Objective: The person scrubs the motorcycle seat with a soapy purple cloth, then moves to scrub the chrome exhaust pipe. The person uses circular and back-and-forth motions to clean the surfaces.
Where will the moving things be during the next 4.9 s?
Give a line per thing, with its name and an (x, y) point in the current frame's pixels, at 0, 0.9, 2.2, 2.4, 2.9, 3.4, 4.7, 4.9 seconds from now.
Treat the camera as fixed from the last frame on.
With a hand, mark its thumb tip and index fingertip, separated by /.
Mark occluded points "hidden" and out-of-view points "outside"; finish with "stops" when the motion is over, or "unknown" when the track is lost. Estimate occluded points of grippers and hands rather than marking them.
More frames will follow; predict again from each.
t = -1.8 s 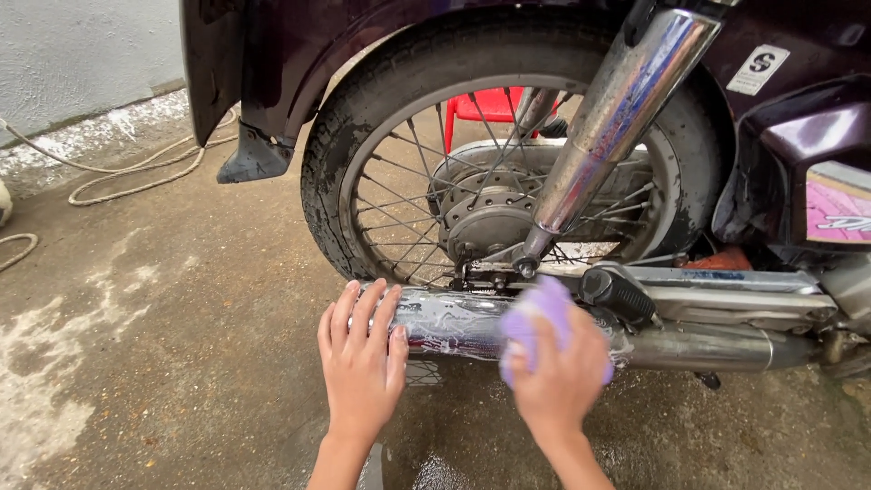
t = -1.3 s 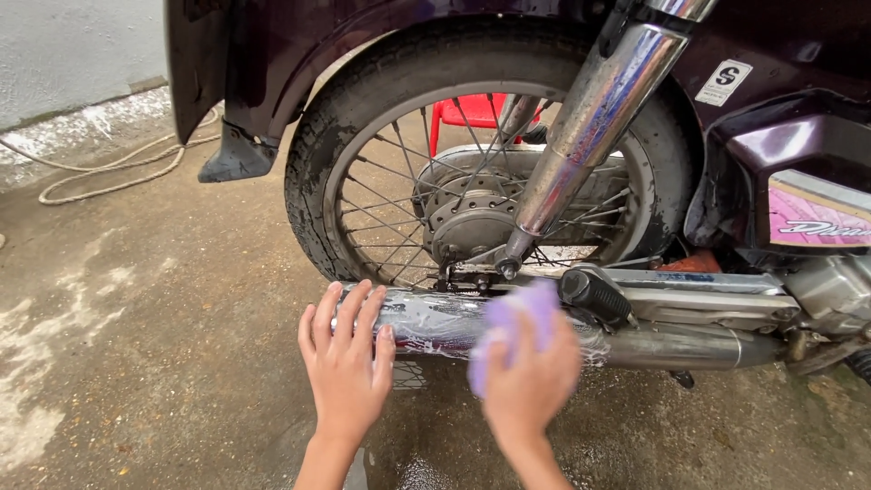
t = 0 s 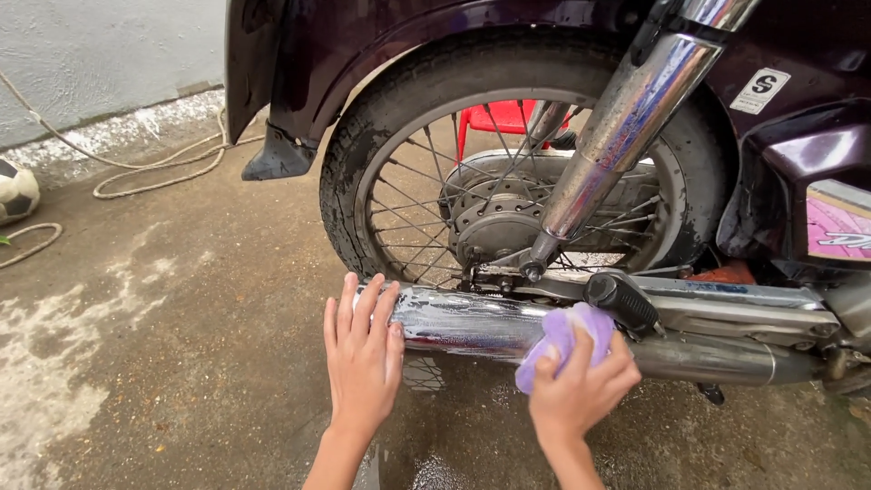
purple cloth: (565, 340) (447, 311) (419, 315) (416, 315) (371, 316) (361, 314) (387, 332) (394, 327)
left hand: (394, 326)/(396, 286) (472, 268)/(424, 268) (479, 303)/(443, 281) (471, 296)/(451, 264) (421, 267)/(406, 265) (410, 269)/(399, 259) (421, 331)/(406, 297) (431, 287)/(417, 269)
right hand: (554, 354)/(579, 329) (511, 344)/(507, 304) (515, 328)/(515, 296) (517, 329)/(516, 298) (519, 330)/(517, 298) (519, 331)/(518, 299) (543, 336)/(517, 298) (548, 340)/(523, 302)

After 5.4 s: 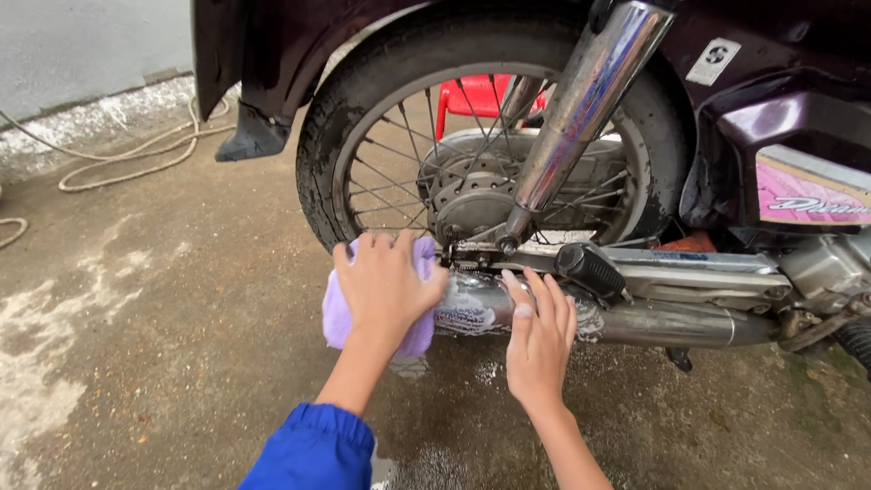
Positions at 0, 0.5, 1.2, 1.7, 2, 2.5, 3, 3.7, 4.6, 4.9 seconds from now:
purple cloth: (381, 299) (361, 293) (343, 294) (372, 295) (377, 290) (352, 286) (357, 282) (377, 288) (368, 291) (382, 291)
left hand: (440, 267)/(409, 256) (424, 255)/(412, 252) (388, 245)/(370, 250) (451, 258)/(424, 248) (444, 281)/(418, 243) (412, 256)/(379, 256) (413, 243)/(386, 251) (436, 264)/(411, 251) (426, 245)/(406, 255) (434, 268)/(419, 255)

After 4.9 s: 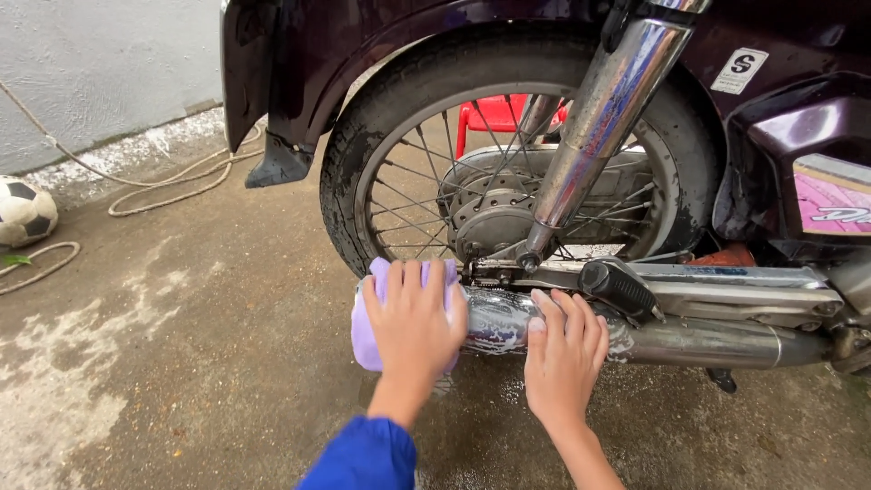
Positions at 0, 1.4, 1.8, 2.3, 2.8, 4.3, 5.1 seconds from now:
purple cloth: (403, 313) (403, 315) (392, 313) (388, 305) (383, 306) (380, 312) (389, 310)
left hand: (454, 289)/(439, 276) (448, 273)/(432, 267) (424, 260)/(410, 277) (439, 270)/(413, 278) (441, 267)/(408, 283) (441, 275)/(411, 264) (439, 286)/(421, 269)

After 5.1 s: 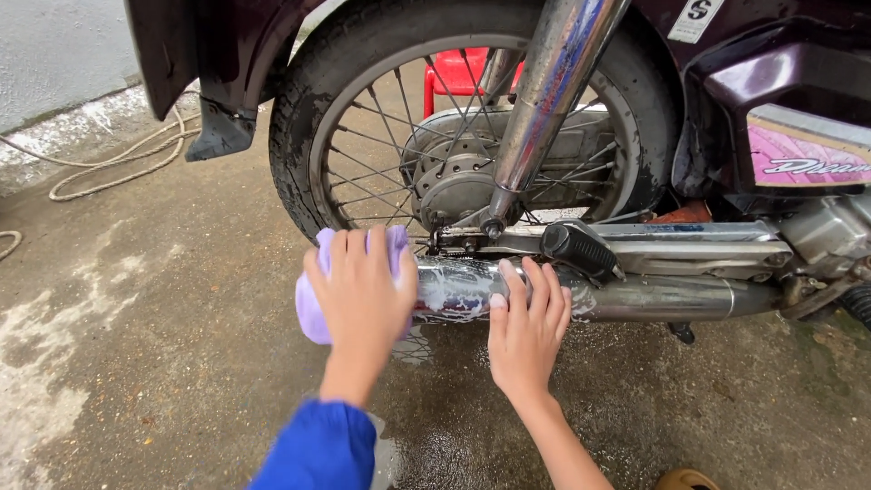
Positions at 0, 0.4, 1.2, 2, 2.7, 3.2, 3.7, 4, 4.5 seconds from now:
purple cloth: (351, 283) (349, 286) (397, 289) (449, 278) (454, 288) (507, 288) (538, 294) stops
left hand: (401, 256)/(382, 240) (411, 238)/(387, 241) (454, 278)/(432, 252) (388, 286)/(384, 254) (381, 288)/(379, 256) (390, 282)/(387, 252) (391, 287)/(387, 255) (392, 286)/(390, 253) (401, 287)/(397, 255)
right hand: (497, 300)/(504, 268) (496, 302)/(504, 268) (503, 303)/(509, 269) (415, 284)/(445, 251) (409, 300)/(422, 257) (455, 264)/(477, 248) (497, 276)/(534, 262) (495, 269)/(516, 247) (505, 310)/(538, 276)

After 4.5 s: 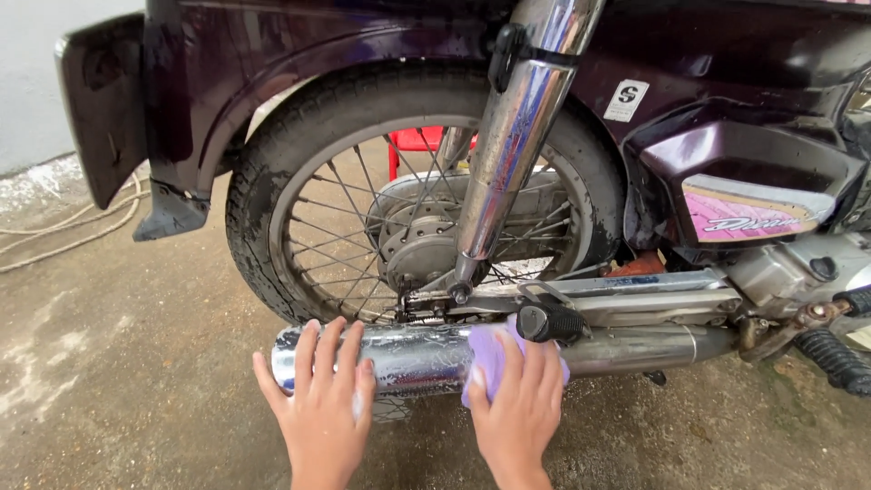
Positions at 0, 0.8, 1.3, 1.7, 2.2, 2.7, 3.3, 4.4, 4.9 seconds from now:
purple cloth: (509, 361) (620, 361) (628, 352) (605, 350) (601, 354) (653, 356) (692, 345) (691, 357) (699, 367)
left hand: (366, 364)/(361, 328) (482, 384)/(481, 334) (556, 394)/(548, 339) (553, 392)/(554, 341) (553, 385)/(554, 342) (541, 387)/(549, 342) (536, 389)/(542, 341) (540, 389)/(548, 344) (527, 387)/(542, 345)
right hand: (477, 375)/(507, 337) (588, 351)/(606, 339) (615, 360)/(647, 325) (589, 352)/(609, 327) (587, 357)/(606, 331) (645, 349)/(679, 334) (694, 341)/(719, 321) (690, 351)/(719, 339) (714, 369)/(722, 373)

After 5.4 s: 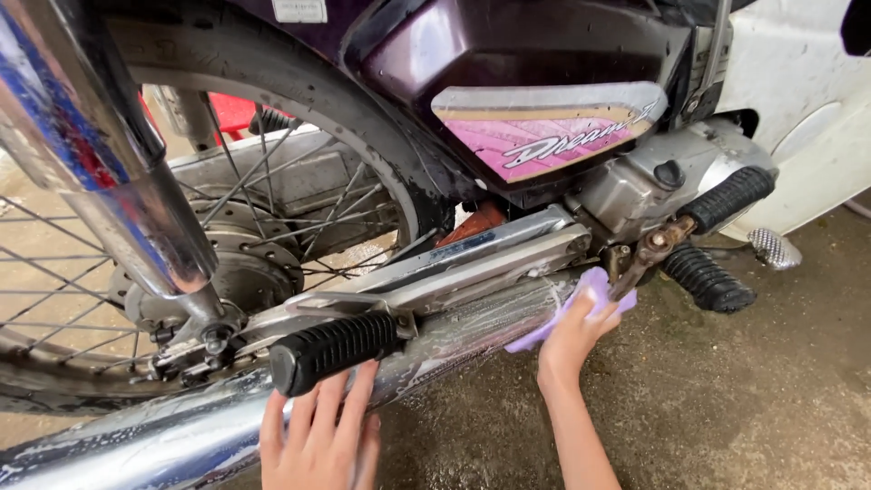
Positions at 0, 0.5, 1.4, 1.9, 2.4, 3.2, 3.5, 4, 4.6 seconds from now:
purple cloth: (577, 302) (505, 317) (299, 415) (166, 470) (195, 452) (171, 443) (210, 446) outside outside
left hand: (368, 416)/(369, 360) (362, 425)/(363, 364) outside/(154, 444) outside/(18, 483) outside/(15, 478) outside outside outside (77, 484)/outside
right hand: (594, 298)/(618, 303) (484, 325)/(497, 298) (248, 436)/(256, 386) outside/(119, 441) outside/(137, 423) outside/(104, 431) (145, 469)/(196, 393) outside/(33, 472) (242, 420)/(243, 376)

